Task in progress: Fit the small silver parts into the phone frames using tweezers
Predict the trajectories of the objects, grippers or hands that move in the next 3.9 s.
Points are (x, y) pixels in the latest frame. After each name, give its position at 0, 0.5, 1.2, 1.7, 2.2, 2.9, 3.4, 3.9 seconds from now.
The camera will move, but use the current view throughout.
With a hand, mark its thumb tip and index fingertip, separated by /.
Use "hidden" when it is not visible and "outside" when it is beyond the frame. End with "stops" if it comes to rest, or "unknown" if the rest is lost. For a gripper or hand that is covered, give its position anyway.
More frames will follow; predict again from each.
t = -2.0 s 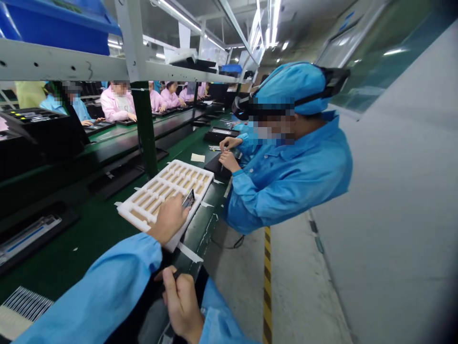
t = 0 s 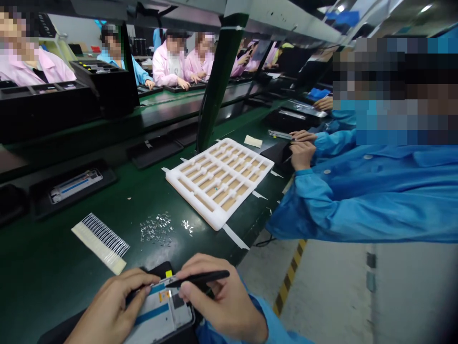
black tweezers: (198, 278) (183, 280) (185, 279) (188, 287) (188, 299) (192, 283) (192, 302) (193, 305)
phone frame with blue strips: (159, 312) (155, 316) (156, 317) (155, 318) (154, 316) (149, 313) (149, 316) (147, 319)
left hand: (153, 285)/(164, 282) (154, 284)/(165, 283) (155, 284)/(160, 290) (155, 283)/(159, 290) (153, 288)/(163, 276) (124, 255)/(123, 257) (142, 285)/(140, 290) (150, 297)/(149, 297)
right hand: (181, 281)/(173, 278) (170, 285)/(163, 284) (174, 283)/(166, 281) (174, 290)/(165, 283) (174, 297)/(163, 289) (179, 285)/(168, 279) (172, 300)/(162, 299) (173, 291)/(164, 294)

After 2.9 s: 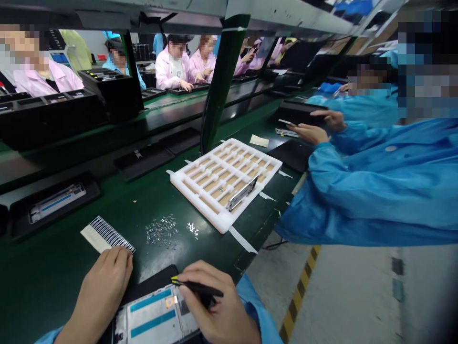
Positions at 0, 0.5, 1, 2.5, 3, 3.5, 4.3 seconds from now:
black tweezers: (198, 288) (198, 307) (199, 311) (215, 287) (226, 270) (225, 271) (230, 251)
phone frame with blue strips: (156, 316) (155, 320) (154, 323) (168, 313) (142, 199) (126, 195) (91, 185)
phone frame with blue strips: (243, 193) (243, 193) (243, 193) (243, 193) (243, 193) (243, 193) (234, 183)
left hand: (131, 258)/(130, 260) (148, 288)/(146, 293) (156, 300)/(156, 300) (155, 324)/(160, 298) (142, 211)/(131, 205) unknown
right hand: (185, 289)/(174, 283) (178, 304)/(168, 303) (178, 295)/(170, 298) (196, 279)/(191, 270) (232, 260)/(207, 267) (236, 264)/(208, 263) (225, 241)/(209, 246)

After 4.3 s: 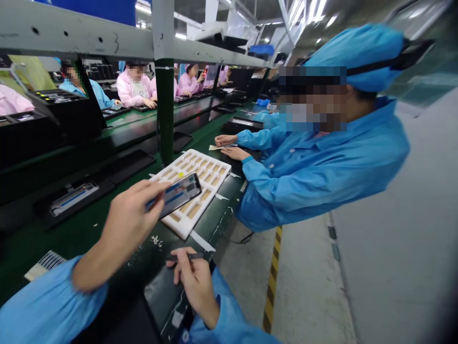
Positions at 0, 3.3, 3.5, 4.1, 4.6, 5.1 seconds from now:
black tweezers: (185, 257) (165, 272) (148, 292) stops
phone frame with blue strips: (175, 195) (129, 336) (124, 343) stops
left hand: (162, 196)/(171, 188) (114, 322)/(130, 304) (119, 309)/(132, 300) (118, 310)/(132, 303) (120, 310)/(132, 303) (123, 310)/(130, 308)
right hand: (178, 248)/(169, 256) (150, 279)/(149, 280) (130, 305)/(130, 308) (128, 305)/(128, 305) (129, 302)/(128, 306) (131, 302)/(128, 304)

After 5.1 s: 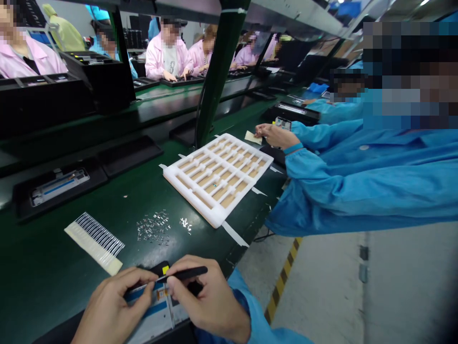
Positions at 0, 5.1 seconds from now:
black tweezers: (182, 275) (220, 265)
right hand: (167, 279)/(164, 281) (229, 253)/(204, 262)

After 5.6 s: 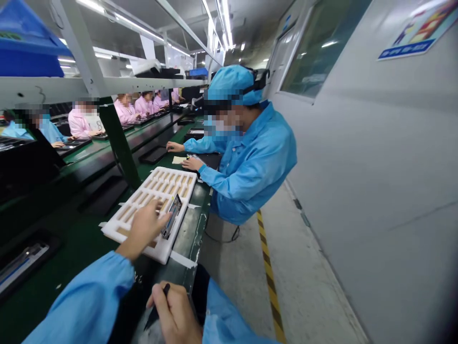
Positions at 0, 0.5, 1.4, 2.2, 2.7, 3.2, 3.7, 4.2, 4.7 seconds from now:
black tweezers: (159, 304) (164, 297) (139, 304) (132, 326) outside outside outside outside outside
phone frame with blue strips: (172, 216) (171, 211) hidden outside outside outside outside outside outside
left hand: (166, 213)/(160, 207) (176, 209)/(169, 203) unknown
right hand: (157, 287)/(145, 309) (157, 286)/(147, 310) (124, 312)/(127, 309) outside outside outside outside outside outside

